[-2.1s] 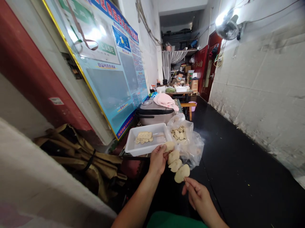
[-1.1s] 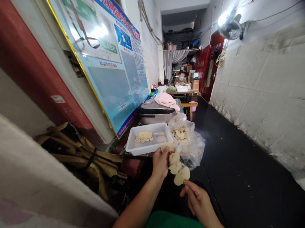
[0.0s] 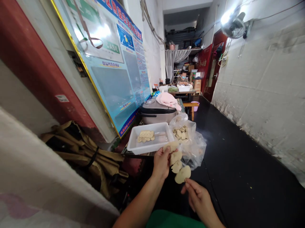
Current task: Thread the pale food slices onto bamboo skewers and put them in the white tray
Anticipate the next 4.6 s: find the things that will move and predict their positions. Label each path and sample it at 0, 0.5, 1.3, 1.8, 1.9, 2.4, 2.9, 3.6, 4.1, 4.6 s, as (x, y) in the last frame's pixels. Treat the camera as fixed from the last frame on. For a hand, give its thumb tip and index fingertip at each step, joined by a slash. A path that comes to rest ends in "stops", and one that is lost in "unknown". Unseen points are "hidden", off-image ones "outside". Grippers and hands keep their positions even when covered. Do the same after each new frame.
bamboo skewer loaded with pale slices: (178, 165) (178, 164) (180, 163) (180, 162) (180, 162) (182, 160) (185, 155) stops
left hand: (172, 146)/(172, 146) (171, 146)/(172, 144) (174, 146)/(176, 144) (174, 145)/(170, 143) (175, 146)/(171, 144) (172, 143)/(177, 145) (187, 161)/(190, 160) (191, 163)/(191, 164) (189, 162)/(189, 161) (185, 159)/(189, 161)
right hand: (185, 183)/(180, 181) (187, 182)/(182, 179) (188, 179)/(183, 184) (188, 180)/(184, 185) (188, 180)/(183, 182) (188, 179)/(183, 178) (189, 173)/(185, 179) (188, 175)/(184, 181) (189, 179)/(184, 180) (190, 179)/(185, 181)

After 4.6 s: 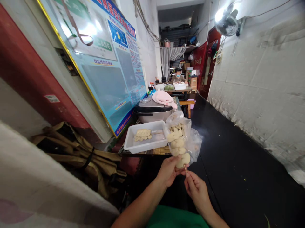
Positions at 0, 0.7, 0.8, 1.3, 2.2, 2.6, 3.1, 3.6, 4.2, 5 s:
bamboo skewer loaded with pale slices: (179, 150) (179, 151) (179, 151) (178, 153) (177, 152) (178, 153) (176, 155) (177, 155) (176, 154) (173, 159)
left hand: (181, 154)/(185, 156) (183, 155)/(185, 158) (180, 153)/(184, 156) (179, 150)/(180, 152) (180, 150)/(180, 151) (175, 147)/(177, 147) (172, 144)/(173, 144) (169, 141)/(171, 142) (177, 148)/(173, 147) (167, 139)/(167, 138)
right hand: (186, 173)/(182, 175) (184, 173)/(182, 181) (185, 173)/(182, 180) (184, 176)/(180, 178) (184, 174)/(180, 176) (184, 174)/(180, 177) (183, 177)/(178, 180) (184, 176)/(179, 178) (183, 176)/(179, 177) (183, 178)/(179, 182)

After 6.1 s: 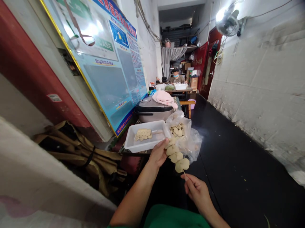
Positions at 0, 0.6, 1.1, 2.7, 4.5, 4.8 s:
bamboo skewer loaded with pale slices: (176, 156) (178, 154) (167, 153) (144, 133) stops
thin bamboo skewer: hidden hidden hidden hidden (201, 172) (204, 180)
left hand: (170, 139)/(172, 140) (168, 139)/(171, 139) (154, 144)/(161, 144) (143, 170)/(148, 169) (169, 154)/(173, 154) (177, 138)/(179, 139)
right hand: (184, 176)/(180, 177) (185, 173)/(181, 175) (178, 167)/(175, 171) (149, 128)/(149, 126) (202, 164)/(199, 163) (203, 173)/(201, 177)

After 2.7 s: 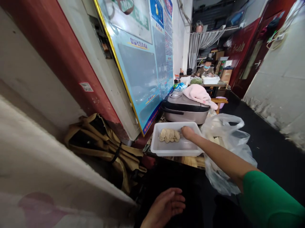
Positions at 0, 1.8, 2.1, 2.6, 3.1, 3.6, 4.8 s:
pale oval food slice: hidden hidden hidden hidden hidden (218, 152) (227, 169)
left hand: (174, 191)/(181, 192) (210, 177)/(213, 176) (222, 155)/(223, 156) unknown
right hand: (178, 132)/(179, 129) outside outside outside outside outside outside/(249, 227)

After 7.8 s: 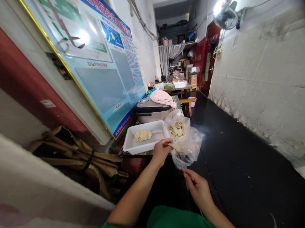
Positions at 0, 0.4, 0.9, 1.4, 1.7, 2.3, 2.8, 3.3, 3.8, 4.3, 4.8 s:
thin bamboo skewer: (189, 182) (193, 183) (191, 183) (189, 182) (188, 181) (191, 180) (192, 183) (192, 181) (188, 177) (185, 174) (180, 175)
left hand: (175, 147)/(173, 140) (173, 146)/(172, 144) (170, 142)/(170, 144) (171, 142)/(171, 144) (173, 143)/(174, 145) (175, 144)/(176, 144) (178, 144)/(177, 145) (180, 144)/(180, 145) (172, 139)/(176, 138) (170, 143)/(172, 141) (173, 144)/(173, 144)
right hand: (185, 174)/(180, 170) (186, 173)/(182, 171) (184, 174)/(181, 171) (185, 176)/(181, 172) (185, 176)/(181, 172) (187, 175)/(183, 170) (187, 175)/(183, 171) (187, 171)/(183, 168) (186, 169)/(181, 167) (183, 169)/(178, 169) (179, 171)/(176, 172)

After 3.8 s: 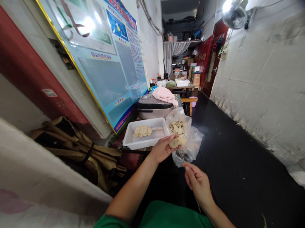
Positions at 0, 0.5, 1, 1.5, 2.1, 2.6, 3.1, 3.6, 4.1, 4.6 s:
thin bamboo skewer: (188, 174) (184, 171) (180, 172) (182, 167) (181, 173) (186, 166) (185, 165) (182, 168) (185, 166) (187, 167)
pale oval food slice: (178, 141) (177, 143) (175, 146) (181, 153) (175, 147) (182, 149) (182, 150) (180, 153) (183, 151) (185, 152)
left hand: (174, 136)/(178, 136) (171, 141)/(173, 139) (174, 141)/(174, 142) (181, 148)/(181, 149) (174, 143)/(173, 142) (182, 150)/(183, 150) (182, 149)/(183, 151) (178, 147)/(179, 150) (181, 145)/(183, 149) (181, 147)/(183, 149)
right hand: (186, 166)/(181, 165) (183, 166)/(178, 167) (178, 169)/(175, 169) (181, 163)/(178, 165) (180, 168)/(176, 169) (185, 165)/(181, 166) (184, 165)/(180, 165) (181, 166)/(177, 168) (184, 166)/(180, 167) (187, 168)/(182, 167)

